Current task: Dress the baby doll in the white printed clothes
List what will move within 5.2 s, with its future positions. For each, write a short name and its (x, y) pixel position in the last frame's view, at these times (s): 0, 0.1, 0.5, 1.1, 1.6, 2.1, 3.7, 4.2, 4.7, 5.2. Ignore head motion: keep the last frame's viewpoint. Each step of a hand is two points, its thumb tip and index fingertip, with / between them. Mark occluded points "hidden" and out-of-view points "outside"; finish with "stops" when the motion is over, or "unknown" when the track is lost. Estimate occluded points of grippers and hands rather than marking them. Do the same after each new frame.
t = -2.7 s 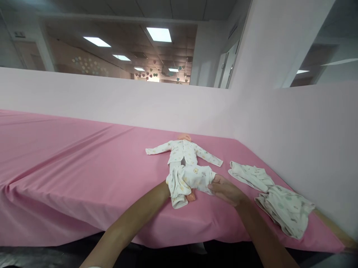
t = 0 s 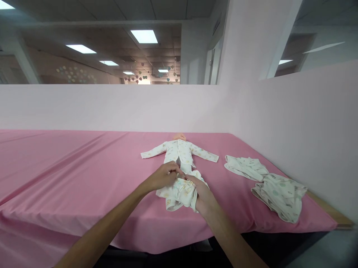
white printed baby pants: (182, 192) (180, 192) (180, 199) (184, 202) (186, 197) (187, 194) (183, 186) (186, 188) (186, 193) (185, 192)
left hand: (179, 172)/(185, 176) (181, 167)/(185, 170) (182, 179)/(190, 180) (190, 174)/(195, 168) (187, 180)/(195, 172) (186, 175)/(194, 177) (191, 196)/(193, 189) (184, 187)/(187, 192) (189, 186)/(192, 180) (190, 184)/(195, 184)
right hand: (185, 175)/(184, 173) (184, 176)/(184, 175) (182, 185)/(183, 179) (191, 191)/(190, 185) (200, 185)/(197, 181) (198, 178)/(195, 175) (193, 175)/(189, 175) (192, 177)/(192, 179) (190, 177)/(193, 180) (187, 176)/(188, 177)

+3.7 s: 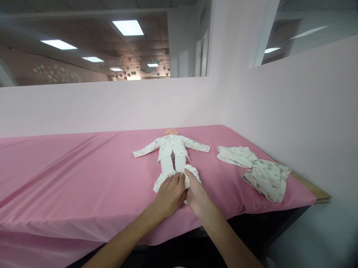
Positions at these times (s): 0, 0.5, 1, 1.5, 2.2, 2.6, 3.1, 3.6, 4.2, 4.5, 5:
white printed baby pants: (177, 179) (179, 181) (180, 185) (178, 184) (177, 184) (179, 183) (175, 186) (176, 184) (176, 177) (178, 177) (180, 179)
left hand: (185, 188)/(187, 180) (178, 180)/(181, 185) (182, 178)/(185, 173) (183, 176)/(188, 176) (183, 176)/(188, 166) (176, 180)/(175, 167) (163, 176)/(163, 176) (164, 174)/(166, 174) (158, 153)/(158, 158) (165, 164)/(164, 168) (167, 174)/(164, 171)
right hand: (185, 167)/(182, 168) (184, 169)/(185, 171) (182, 170)/(185, 172) (180, 168)/(181, 170) (190, 179)/(187, 180) (205, 175)/(201, 175) (177, 176)/(174, 175) (178, 168)/(182, 172) (181, 157)/(182, 160) (184, 158)/(183, 161) (196, 169)/(193, 172)

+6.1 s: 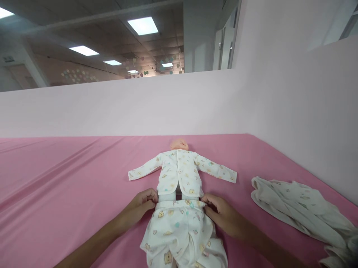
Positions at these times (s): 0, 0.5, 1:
white printed baby shirt: (179, 170) (180, 169) (180, 162)
left hand: (156, 201)/(156, 202) (158, 195)/(158, 198) (163, 170)/(161, 173)
right hand: (204, 204)/(203, 210) (203, 187)/(197, 177) (203, 173)/(201, 176)

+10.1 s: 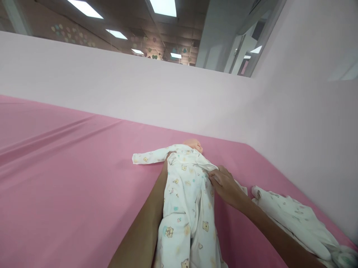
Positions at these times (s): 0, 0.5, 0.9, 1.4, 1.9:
white printed baby shirt: (188, 156) (191, 156) (195, 159) (197, 163) (199, 165)
right hand: (212, 175)/(210, 180) (212, 167)/(211, 173) (227, 179)/(225, 173) (219, 198)/(215, 190) (224, 202)/(220, 204)

